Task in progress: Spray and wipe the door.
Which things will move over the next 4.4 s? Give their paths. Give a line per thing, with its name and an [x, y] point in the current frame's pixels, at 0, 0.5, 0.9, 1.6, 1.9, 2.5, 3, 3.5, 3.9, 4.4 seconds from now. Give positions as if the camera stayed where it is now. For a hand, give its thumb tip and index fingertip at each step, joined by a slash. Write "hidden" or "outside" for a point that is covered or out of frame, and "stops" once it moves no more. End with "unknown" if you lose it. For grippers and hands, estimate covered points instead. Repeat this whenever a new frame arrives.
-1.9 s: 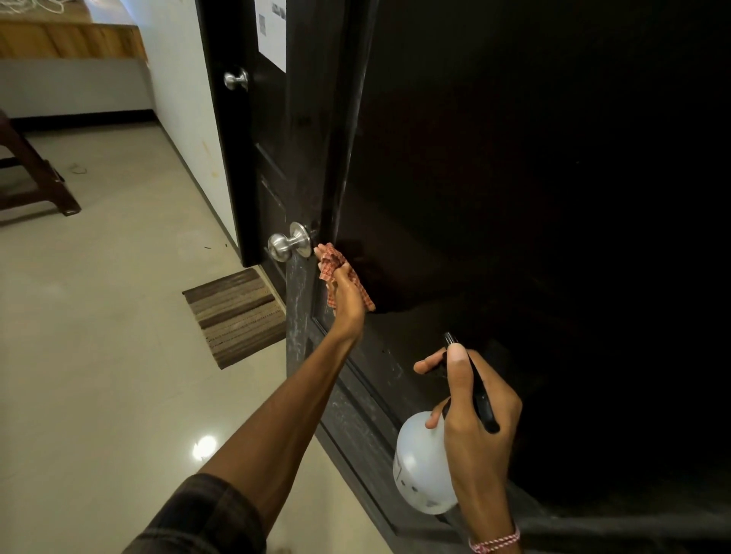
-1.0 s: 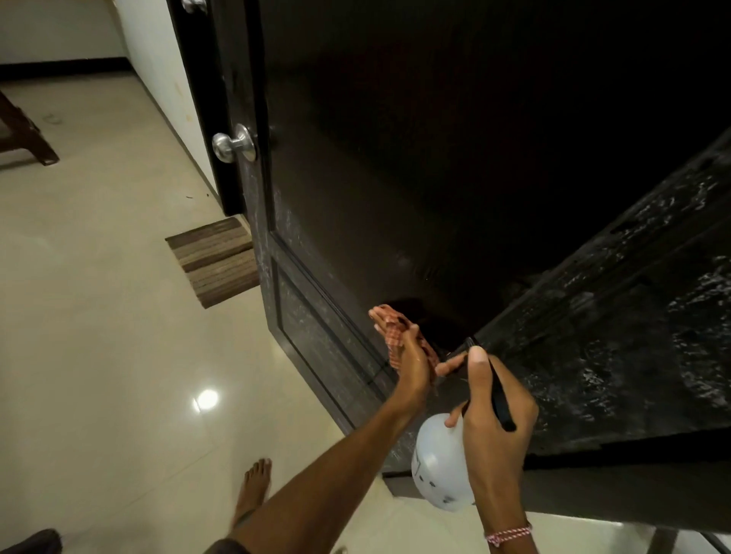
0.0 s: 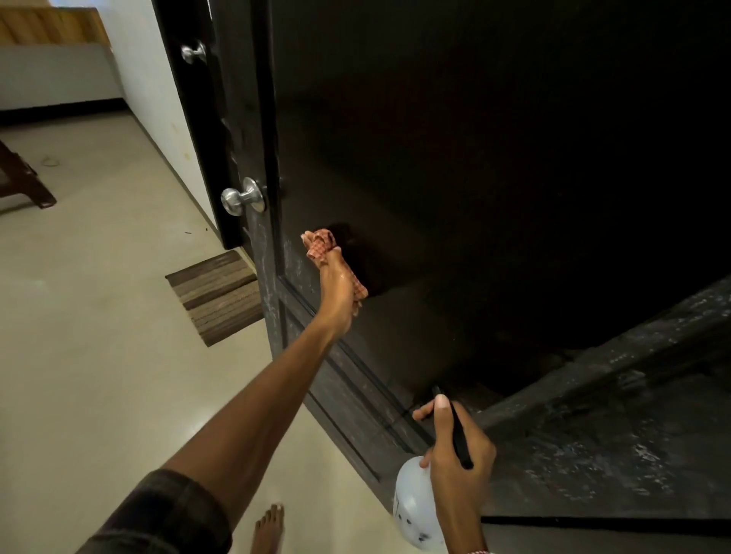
red checkered cloth: [332, 260] [327, 261] [291, 263] [258, 295] [266, 277] [268, 278] [282, 293] [340, 362] [400, 399] [426, 408]
white spray bottle with black trigger: [426, 482] [395, 477] [387, 458] [325, 402] [315, 390] [321, 403] [377, 476] [419, 535] outside outside
left hand: [337, 250]/[347, 249] [335, 256]/[324, 250] [284, 258]/[296, 259] [254, 293]/[266, 303] [261, 268]/[274, 279] [263, 266]/[277, 276] [276, 282]/[289, 288] [334, 357]/[342, 354] [397, 389]/[393, 380] [424, 407]/[419, 386]
right hand: [443, 399]/[420, 420] [407, 404]/[391, 419] [388, 389]/[378, 395] [323, 336]/[316, 353] [314, 324]/[309, 346] [321, 342]/[314, 358] [387, 407]/[380, 420] [429, 452]/[418, 464] [487, 515]/[469, 543] [529, 542]/outside

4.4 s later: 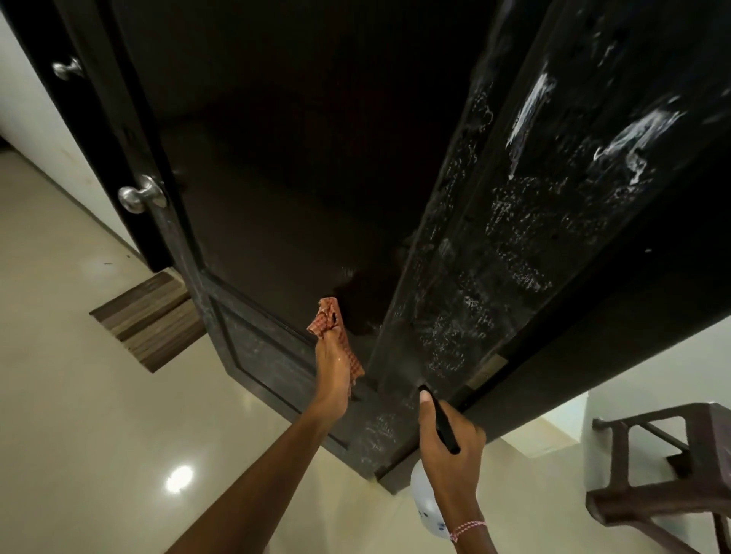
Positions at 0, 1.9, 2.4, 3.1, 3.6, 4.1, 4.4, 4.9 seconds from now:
red checkered cloth: [337, 334] outside outside outside outside outside outside outside
white spray bottle with black trigger: [433, 480] hidden hidden outside outside outside hidden hidden
left hand: [332, 330]/[330, 320] outside outside outside outside outside outside unknown

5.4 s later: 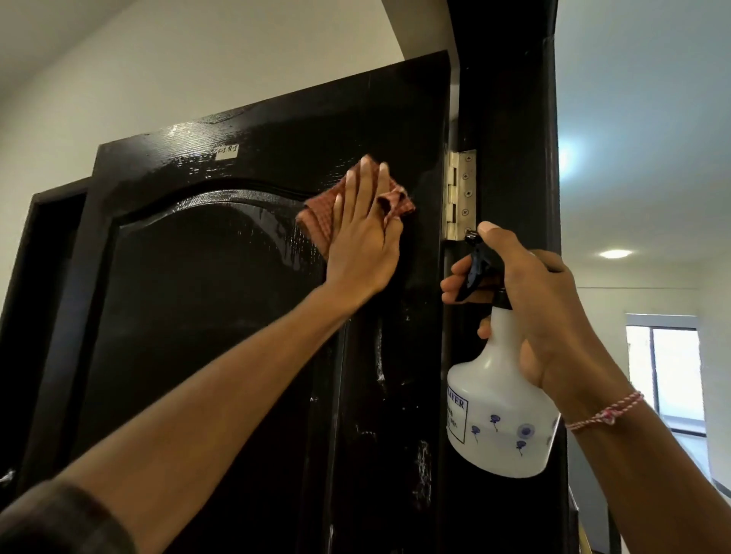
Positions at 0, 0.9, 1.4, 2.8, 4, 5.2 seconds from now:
red checkered cloth: [352, 212] [379, 231] [379, 297] [306, 234] [360, 350] [386, 468]
white spray bottle with black trigger: [500, 377] [490, 387] [495, 432] [468, 485] [495, 513] outside
left hand: [392, 215]/[376, 167] [432, 277]/[426, 208] [429, 351]/[423, 277] [354, 234]/[337, 194] [416, 380]/[400, 320] [440, 491]/[399, 422]
right hand: [483, 227]/[457, 269] [479, 241]/[450, 280] [479, 279]/[450, 319] [456, 330]/[426, 372] [485, 357]/[458, 399] [501, 466]/[472, 513]

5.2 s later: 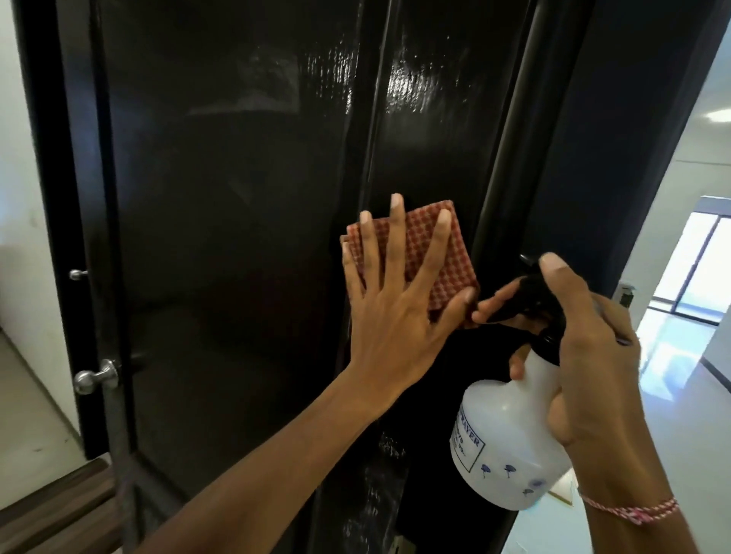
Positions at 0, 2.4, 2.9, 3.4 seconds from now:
red checkered cloth: [411, 263] hidden hidden [348, 438]
white spray bottle with black trigger: [521, 406] hidden hidden [408, 533]

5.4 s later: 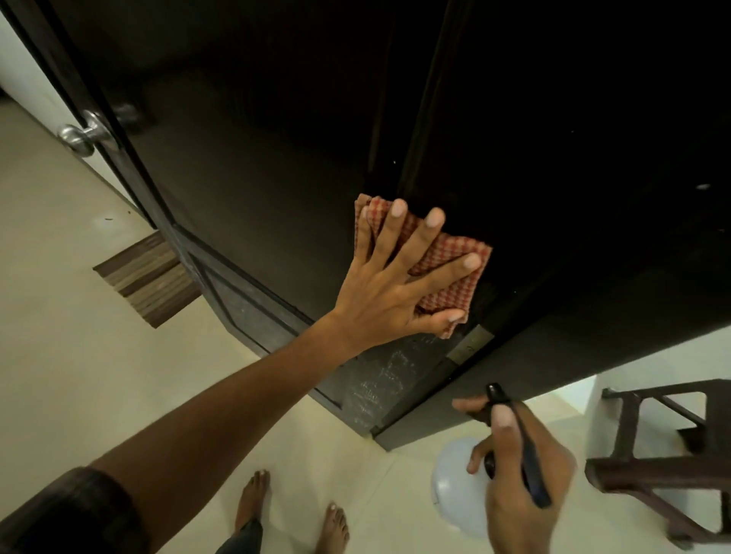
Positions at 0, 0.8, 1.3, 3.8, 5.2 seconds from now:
red checkered cloth: hidden [389, 264] [407, 273] [410, 335] [357, 400]
white spray bottle with black trigger: hidden [317, 492] [309, 422] [309, 428] [304, 442]

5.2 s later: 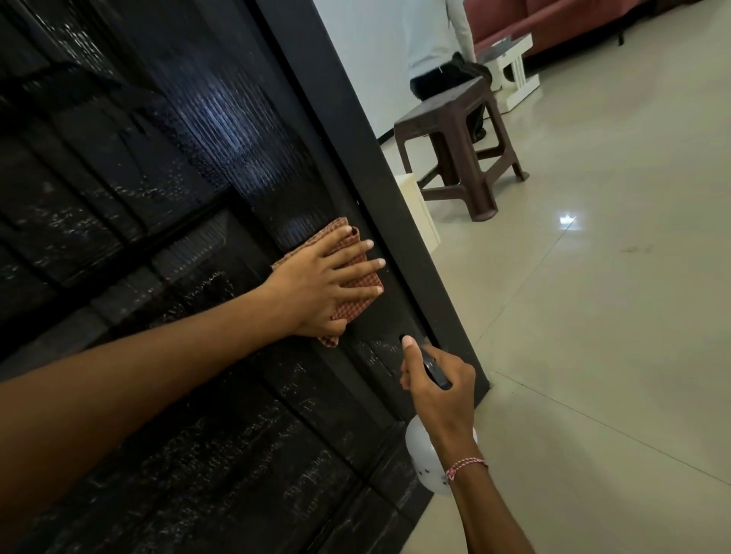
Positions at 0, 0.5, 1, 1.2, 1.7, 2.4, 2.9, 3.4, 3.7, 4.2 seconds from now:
red checkered cloth: [333, 280] [301, 207] outside outside outside [319, 231] [358, 316] [385, 353] [407, 364] [435, 413]
white spray bottle with black trigger: [433, 432] [401, 372] [361, 240] [326, 157] [358, 184] [449, 448] [451, 489] [496, 517] [499, 510] [524, 512]
left hand: [356, 325]/[389, 279] [327, 239]/[351, 180] outside outside outside [360, 278]/[375, 221] [387, 357]/[411, 309] [405, 394]/[431, 352] [427, 404]/[450, 365] [453, 446]/[475, 411]
right hand: [411, 340]/[401, 369] [370, 269]/[362, 299] [313, 129]/[315, 167] [266, 39]/[274, 97] [317, 61]/[314, 115] [434, 364]/[424, 378] [424, 406]/[417, 426] [468, 429]/[459, 446] [476, 424]/[468, 447] [506, 431]/[497, 448]

